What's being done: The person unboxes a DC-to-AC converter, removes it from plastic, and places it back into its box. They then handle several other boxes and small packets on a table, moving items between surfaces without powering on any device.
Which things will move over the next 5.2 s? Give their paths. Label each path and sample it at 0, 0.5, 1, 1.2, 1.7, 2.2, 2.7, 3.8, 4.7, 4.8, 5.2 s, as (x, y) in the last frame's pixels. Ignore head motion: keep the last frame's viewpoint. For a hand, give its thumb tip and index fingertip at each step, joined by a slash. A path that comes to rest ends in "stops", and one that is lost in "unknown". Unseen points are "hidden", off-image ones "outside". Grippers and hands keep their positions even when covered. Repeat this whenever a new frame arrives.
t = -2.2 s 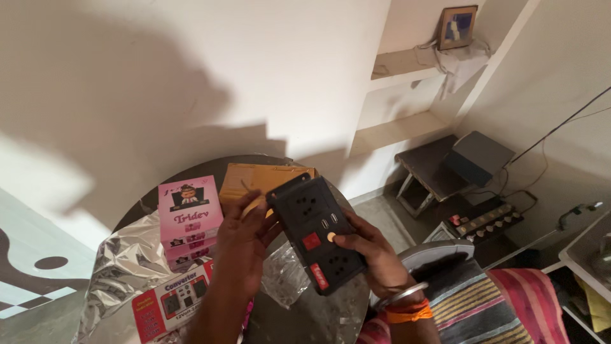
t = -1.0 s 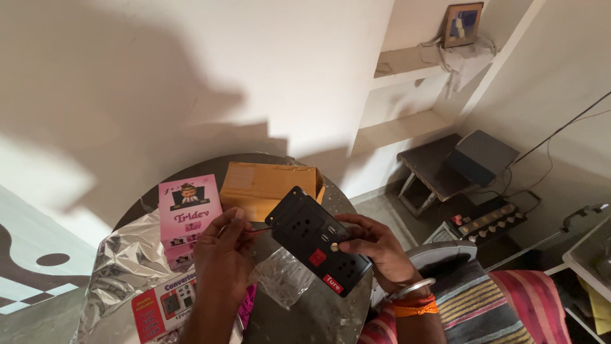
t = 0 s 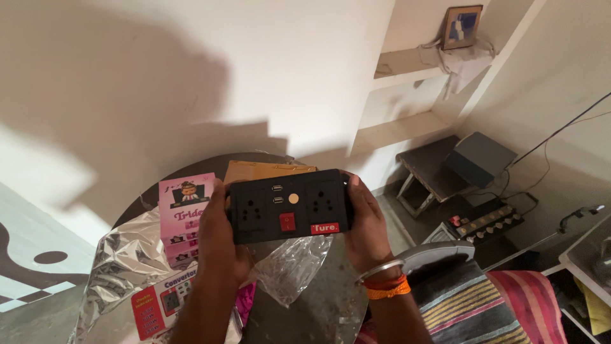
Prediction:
black converter with sockets and red switch: (288, 205) (286, 198) (282, 221) (287, 241) (294, 253) (267, 258) stops
red and white Convertor box: (175, 301) (175, 301) (175, 301) (185, 287) (179, 271) (146, 177) outside outside (123, 161) (128, 158) (139, 165)
left hand: (217, 184)/(240, 182) (218, 186)/(238, 183) (228, 218)/(216, 208) (224, 295)/(206, 244) (209, 289)/(200, 233) (225, 211)/(224, 141) (214, 178)/(149, 99) (79, 129)/(125, 136) (143, 137)/(171, 150) (145, 137)/(173, 150) (156, 139)/(179, 150)
right hand: (358, 179)/(333, 173) (355, 174)/(336, 165) (325, 207)/(313, 205) (325, 230)/(318, 227) (330, 249)/(330, 246) (322, 197)/(311, 191) (283, 157)/(290, 151) (278, 173)/(262, 171) (296, 181)/(289, 176) (298, 181)/(288, 177) (302, 183)/(294, 182)

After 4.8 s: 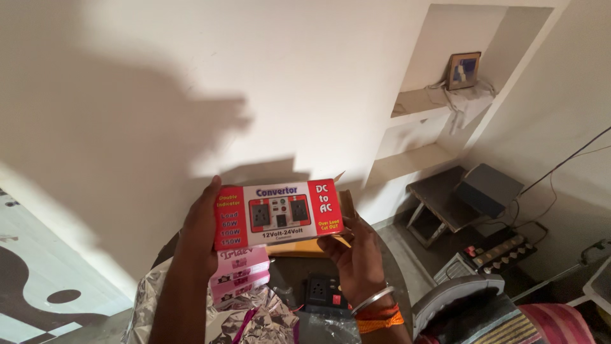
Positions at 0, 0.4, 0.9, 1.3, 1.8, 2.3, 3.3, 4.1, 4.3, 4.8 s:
red and white Convertor box: (279, 214) (284, 220) (305, 179) (310, 175) (291, 174) (274, 180) (286, 185) (284, 178) (282, 179) (283, 183)
left hand: (214, 181)/(235, 193) (225, 184)/(242, 193) (209, 129)/(249, 145) (205, 135)/(228, 121) (243, 207)/(235, 143) (212, 165)/(222, 162) (195, 147)/(237, 166) (192, 155)/(224, 154) (191, 155)/(223, 154) (191, 160)/(221, 145)
right hand: (353, 220)/(339, 216) (354, 222)/(343, 220) (404, 196)/(402, 181) (418, 196)/(422, 168) (382, 180)/(368, 180) (338, 201)/(346, 149) (365, 158)/(353, 163) (355, 191)/(351, 164) (352, 191)/(350, 165) (352, 198)/(357, 177)

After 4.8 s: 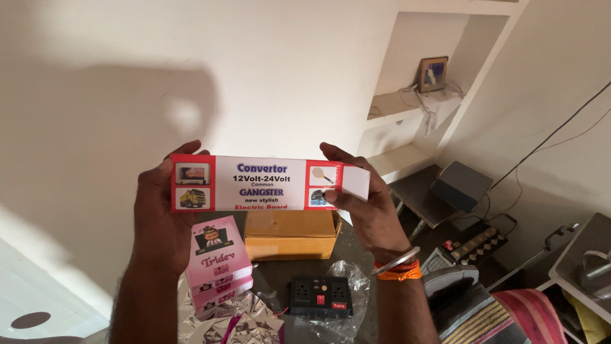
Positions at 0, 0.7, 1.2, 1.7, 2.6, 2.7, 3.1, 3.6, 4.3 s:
black converter with sockets and red switch: (320, 295) (320, 295) (320, 295) (320, 295) (320, 295) (320, 295) (320, 295) (315, 295) (324, 243)
red and white Convertor box: (260, 183) (259, 179) (264, 185) (263, 190) (231, 307) (231, 310) (216, 336) (220, 330) (220, 330)
left hand: (164, 163)/(196, 148) (165, 159)/(210, 167) (182, 169)/(199, 198) (196, 186)/(215, 202) (227, 279)/(224, 272) (231, 286)/(225, 273) (277, 324)/(262, 294) (294, 317)/(275, 292) (319, 282)/(283, 239)
right hand: (329, 196)/(332, 175) (319, 193)/(346, 141) (354, 168)/(330, 170) (346, 169)/(330, 173) (278, 248)/(276, 254) (276, 252)/(271, 261) (284, 295)/(276, 284) (313, 318)/(313, 271) (323, 228)/(319, 241)

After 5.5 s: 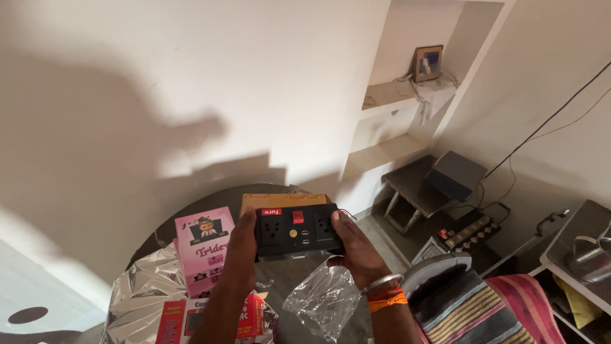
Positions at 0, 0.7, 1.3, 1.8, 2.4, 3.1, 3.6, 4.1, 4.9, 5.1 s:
black converter with sockets and red switch: (298, 230) (299, 234) (290, 192) (299, 204) (307, 194) (308, 203) (346, 212) (376, 233) (397, 255) (398, 244)
left hand: (250, 209)/(264, 210) (251, 209)/(269, 209) (302, 214)/(287, 203) (283, 204)/(279, 183) (232, 179)/(248, 173) (263, 200)/(251, 175) (287, 203)/(263, 179) (330, 212)/(303, 204) (351, 223)/(347, 228) (323, 241)/(330, 238)
right hand: (337, 213)/(323, 215) (329, 229)/(327, 216) (322, 216)/(305, 207) (333, 213)/(317, 204) (340, 200)/(337, 192) (342, 208)/(333, 202) (371, 214)/(339, 202) (333, 249)/(346, 210) (344, 234)/(350, 218) (353, 226)/(347, 228)

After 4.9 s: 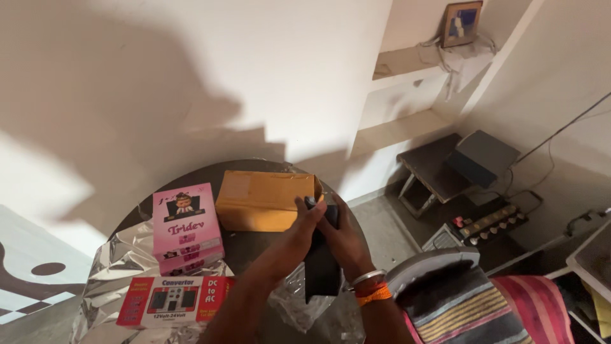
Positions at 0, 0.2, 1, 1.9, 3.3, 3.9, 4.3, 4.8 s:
black converter with sockets and red switch: (323, 250) (329, 241) (337, 227) (334, 262) (317, 252) (309, 250) (298, 241) (296, 231)
clear plastic bag: (298, 298) (298, 298) (297, 237) (319, 168) (314, 181) (302, 186) (298, 189) (291, 192)
left hand: (318, 204)/(323, 207) (293, 220)/(307, 216) (293, 225)/(286, 226) (307, 184)/(298, 188) (320, 237)/(300, 223) (298, 230)/(288, 230) (285, 218)/(275, 218) (269, 207)/(267, 206)
right hand: (318, 214)/(332, 196) (328, 206)/(325, 207) (371, 184)/(350, 179) (329, 219)/(320, 191) (315, 211)/(313, 210) (323, 211)/(338, 211) (318, 216)/(321, 213) (297, 272)/(309, 215)

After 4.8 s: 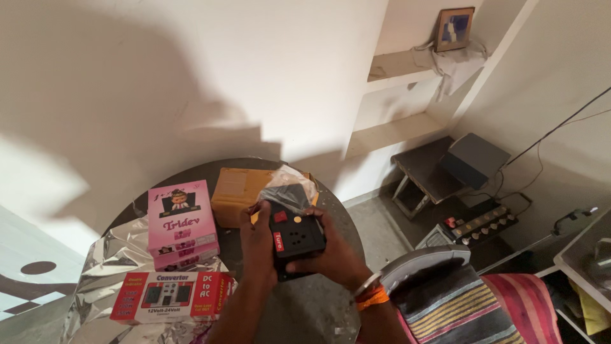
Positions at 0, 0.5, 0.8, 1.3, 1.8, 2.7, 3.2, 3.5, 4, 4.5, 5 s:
black converter with sockets and red switch: (292, 230) (299, 217) (302, 218) (299, 230) (299, 238) (301, 243) (297, 249) (295, 248) (293, 250) (290, 241) (292, 235)
clear plastic bag: (288, 190) (291, 193) (281, 201) (271, 222) (298, 247) (301, 246) (296, 250) (293, 250) (291, 252) (287, 243) (287, 239)
left hand: (266, 206)/(264, 205) (271, 206)/(269, 213) (284, 224)/(282, 228) (286, 225)/(281, 235) (277, 210)/(274, 220) (274, 228)/(278, 228) (270, 232)/(276, 229) (277, 235)/(272, 229) (268, 217)/(264, 226) (279, 224)/(269, 226) (267, 235)/(269, 224)
right hand: (293, 271)/(306, 214) (303, 247)/(315, 212) (307, 235)/(320, 209) (302, 225)/(313, 212) (322, 217)/(321, 225) (326, 220)/(322, 220) (323, 224)/(319, 221) (321, 226)/(318, 220) (323, 225)/(320, 218) (277, 266)/(305, 219) (277, 254)/(305, 220)

